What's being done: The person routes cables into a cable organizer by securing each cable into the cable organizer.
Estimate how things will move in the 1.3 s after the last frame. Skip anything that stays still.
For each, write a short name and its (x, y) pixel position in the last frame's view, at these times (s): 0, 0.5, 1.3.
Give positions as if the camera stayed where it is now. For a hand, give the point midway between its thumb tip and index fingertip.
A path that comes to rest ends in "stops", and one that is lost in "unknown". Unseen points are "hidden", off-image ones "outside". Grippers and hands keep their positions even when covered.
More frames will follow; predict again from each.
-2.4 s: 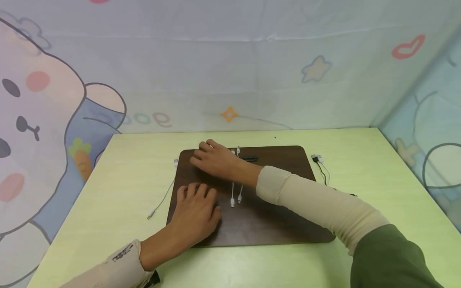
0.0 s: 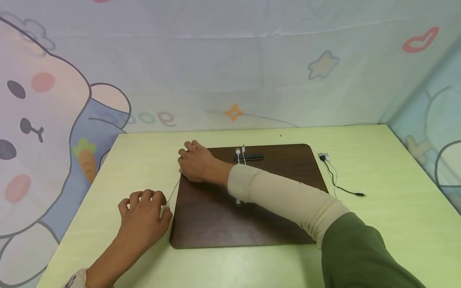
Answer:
left hand: (168, 203) (164, 207) (156, 209)

